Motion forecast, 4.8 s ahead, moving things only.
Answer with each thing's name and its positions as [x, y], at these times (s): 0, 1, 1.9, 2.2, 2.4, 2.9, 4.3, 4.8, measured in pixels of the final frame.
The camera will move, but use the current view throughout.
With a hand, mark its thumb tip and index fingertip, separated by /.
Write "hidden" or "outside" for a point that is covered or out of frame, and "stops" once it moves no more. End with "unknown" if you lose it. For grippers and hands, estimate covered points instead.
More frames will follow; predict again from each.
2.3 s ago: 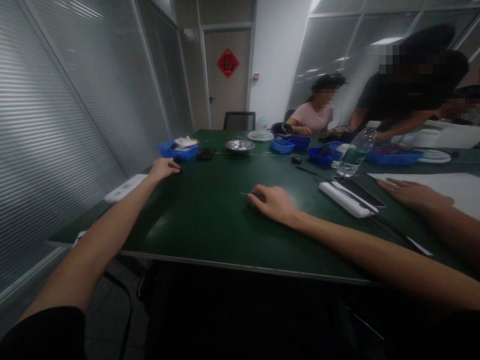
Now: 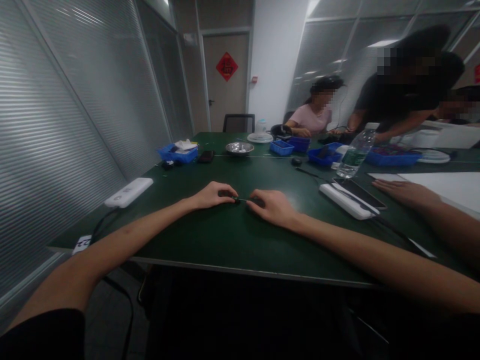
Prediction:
small black plastic part: [236, 200] [241, 203] [209, 180] [183, 175] [181, 175] [177, 177] [174, 175] [173, 175]
left hand: [234, 202]/[238, 197] [238, 208]/[244, 200] [207, 184]/[207, 181] [182, 178]/[180, 176] [179, 178]/[177, 176] [176, 178]/[172, 177] [171, 178]/[169, 175] [168, 178]/[168, 176]

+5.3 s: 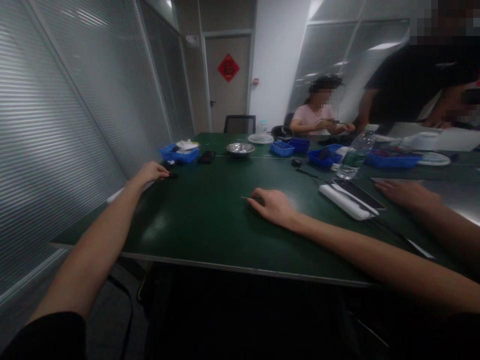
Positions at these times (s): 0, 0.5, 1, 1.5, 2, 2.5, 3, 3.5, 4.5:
small black plastic part: [173, 175] [173, 176] [173, 176] [173, 176] [175, 176] [176, 175] [201, 174] [234, 199] [240, 204]
left hand: [168, 177]/[169, 175] [168, 177]/[168, 176] [166, 169]/[165, 168] [168, 169]/[168, 167] [174, 174]/[175, 172] [175, 176]/[175, 174] [199, 175]/[202, 173] [232, 201]/[237, 198] [237, 206]/[242, 202]

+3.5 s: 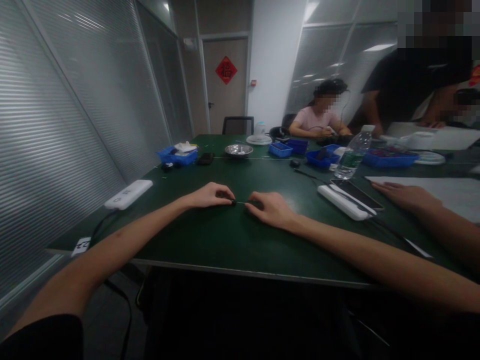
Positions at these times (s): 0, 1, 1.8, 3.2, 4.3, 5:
small black plastic part: [233, 202] [239, 206] [238, 204] [184, 177] stops
left hand: [231, 204]/[236, 201] [236, 209]/[241, 204] [237, 209]/[244, 202] [184, 178]/[187, 176] [180, 178]/[184, 173] [180, 178]/[185, 173]

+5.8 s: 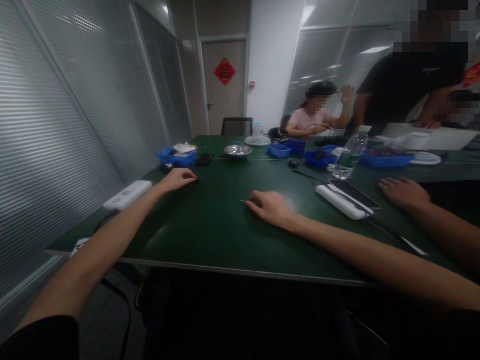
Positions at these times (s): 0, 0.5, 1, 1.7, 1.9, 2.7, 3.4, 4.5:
small black plastic part: [197, 180] [235, 204] [240, 204] [226, 193] [208, 182] [183, 177] [237, 205] [212, 185]
left hand: [195, 181]/[197, 180] [233, 203]/[236, 200] [236, 207]/[242, 203] [223, 194]/[226, 192] [206, 183]/[206, 181] [182, 177]/[184, 175] [234, 206]/[238, 203] [211, 185]/[214, 184]

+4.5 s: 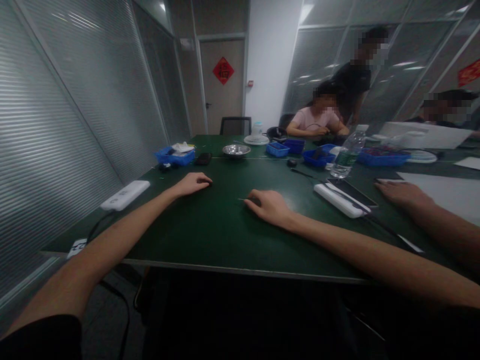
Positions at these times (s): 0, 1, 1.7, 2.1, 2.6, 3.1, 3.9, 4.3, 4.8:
small black plastic part: [210, 184] [177, 176] [232, 201] [233, 203] [236, 204] [238, 204] [236, 200] [207, 182] [169, 176]
left hand: [209, 185]/[212, 183] [176, 176]/[178, 174] [230, 203]/[235, 198] [231, 204]/[235, 201] [234, 206]/[238, 203] [235, 206]/[240, 203] [234, 205]/[241, 198] [206, 183]/[209, 181] [171, 175]/[169, 175]

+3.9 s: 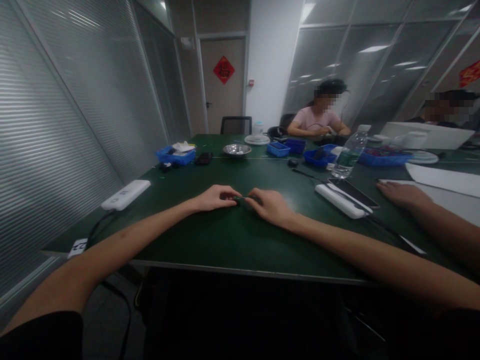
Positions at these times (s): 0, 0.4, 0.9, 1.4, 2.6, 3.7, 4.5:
small black plastic part: [237, 200] [208, 182] [169, 175] [203, 180] [238, 205] [235, 201] [180, 176]
left hand: [235, 205]/[242, 198] [206, 183]/[209, 181] [171, 175]/[170, 175] [203, 181]/[204, 180] [235, 207]/[239, 204] [233, 203]/[238, 198] [182, 176]/[182, 176]

